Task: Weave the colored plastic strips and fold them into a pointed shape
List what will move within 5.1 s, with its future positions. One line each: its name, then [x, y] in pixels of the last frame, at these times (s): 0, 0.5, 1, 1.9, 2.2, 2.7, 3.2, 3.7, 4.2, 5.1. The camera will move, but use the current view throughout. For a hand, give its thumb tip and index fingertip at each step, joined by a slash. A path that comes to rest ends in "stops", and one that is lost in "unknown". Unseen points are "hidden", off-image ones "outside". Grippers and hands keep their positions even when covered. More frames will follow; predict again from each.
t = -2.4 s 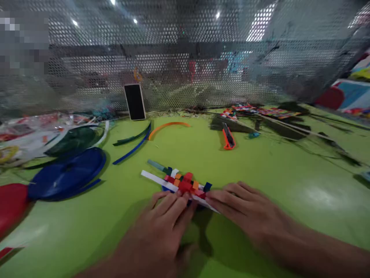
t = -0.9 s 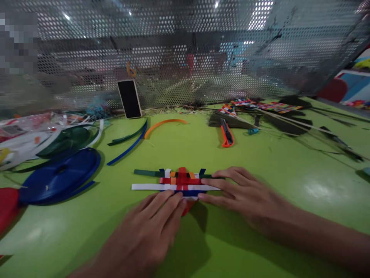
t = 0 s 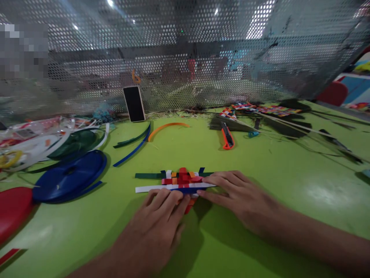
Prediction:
left hand: [180, 216]/[191, 198] [177, 217]/[190, 201] [180, 218]/[191, 202] [190, 225]/[200, 207] [189, 231]/[198, 208] [189, 230]/[199, 208] [187, 230]/[200, 208] [189, 233]/[200, 216] [189, 235]/[203, 217] [187, 236]/[201, 219]
right hand: [228, 195]/[199, 191] [226, 198]/[201, 192] [221, 194]/[201, 186] [223, 188]/[208, 185] [220, 184]/[205, 182] [221, 186]/[201, 184] [221, 185]/[201, 183] [200, 181]/[199, 184] [205, 182]/[208, 185] [205, 180]/[207, 187]

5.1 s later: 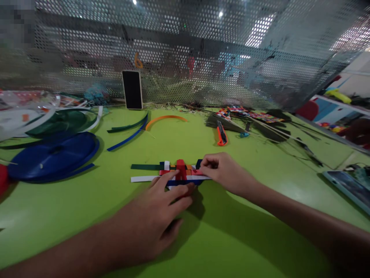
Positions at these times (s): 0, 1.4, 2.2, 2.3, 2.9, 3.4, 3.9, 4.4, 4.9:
right hand: [199, 170]/[200, 177] [198, 170]/[201, 179] [197, 170]/[196, 176] [196, 171]/[195, 176] [204, 178]/[193, 175] [203, 173]/[194, 176] [202, 169]/[191, 176] [198, 172]/[196, 176] [196, 172]/[200, 180]

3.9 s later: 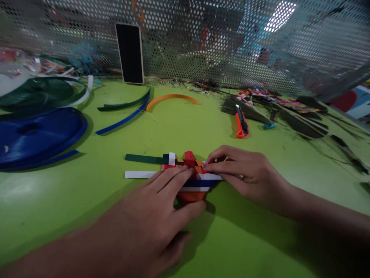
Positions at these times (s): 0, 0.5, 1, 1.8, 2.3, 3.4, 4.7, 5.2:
multicolored woven plastic strip piece: [190, 176] [190, 176] [190, 175] [189, 175] [189, 175] [186, 173] [180, 179] [180, 182]
left hand: [185, 228]/[202, 204] [186, 228]/[200, 207] [185, 228]/[202, 211] [179, 224]/[202, 203] [181, 221]/[204, 204] [180, 220]/[198, 204] [162, 170]/[173, 164] [163, 172]/[175, 165]
right hand: [217, 167]/[202, 174] [211, 171]/[208, 175] [208, 170]/[211, 178] [209, 172]/[214, 180] [209, 171]/[203, 173] [215, 173]/[193, 165] [185, 161]/[178, 161] [186, 175]/[184, 167]

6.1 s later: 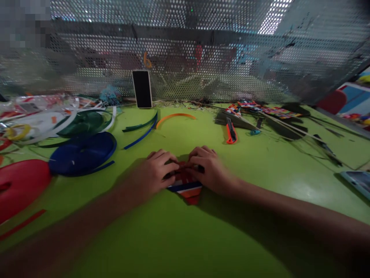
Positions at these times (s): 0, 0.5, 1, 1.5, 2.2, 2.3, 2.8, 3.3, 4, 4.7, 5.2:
multicolored woven plastic strip piece: [186, 181] [185, 181] [187, 172] [185, 174] [178, 175] [177, 175] [179, 175] [182, 184] [184, 194] stops
left hand: [176, 177]/[179, 172] [172, 173]/[179, 169] [180, 167]/[184, 163] [178, 165]/[181, 162] [175, 164]/[175, 165] [175, 165]/[176, 165] [174, 164]/[177, 164] [174, 172]/[178, 171] [173, 180]/[178, 180] [175, 185]/[175, 184] [178, 185]/[174, 185]
right hand: [188, 169]/[187, 170] [189, 169]/[188, 168] [197, 164]/[186, 164] [196, 167]/[182, 167] [183, 162]/[183, 165] [183, 164]/[184, 165] [186, 160]/[188, 165] [186, 167]/[188, 171] [186, 180]/[192, 182] [182, 185]/[190, 185] [183, 183]/[190, 184]

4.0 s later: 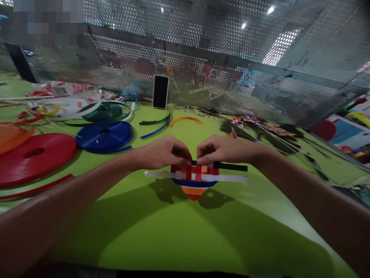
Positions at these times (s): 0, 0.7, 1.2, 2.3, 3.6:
multicolored woven plastic strip piece: [194, 178] [191, 180] [192, 180] [188, 182] [180, 181]
left hand: [186, 165]/[189, 166] [186, 170]/[185, 171] [189, 170]/[185, 171] [184, 170]/[183, 171] [178, 168]/[175, 170]
right hand: [197, 165]/[202, 169] [193, 170]/[199, 173] [193, 169]/[198, 173] [193, 171]/[198, 173] [188, 172]/[189, 173]

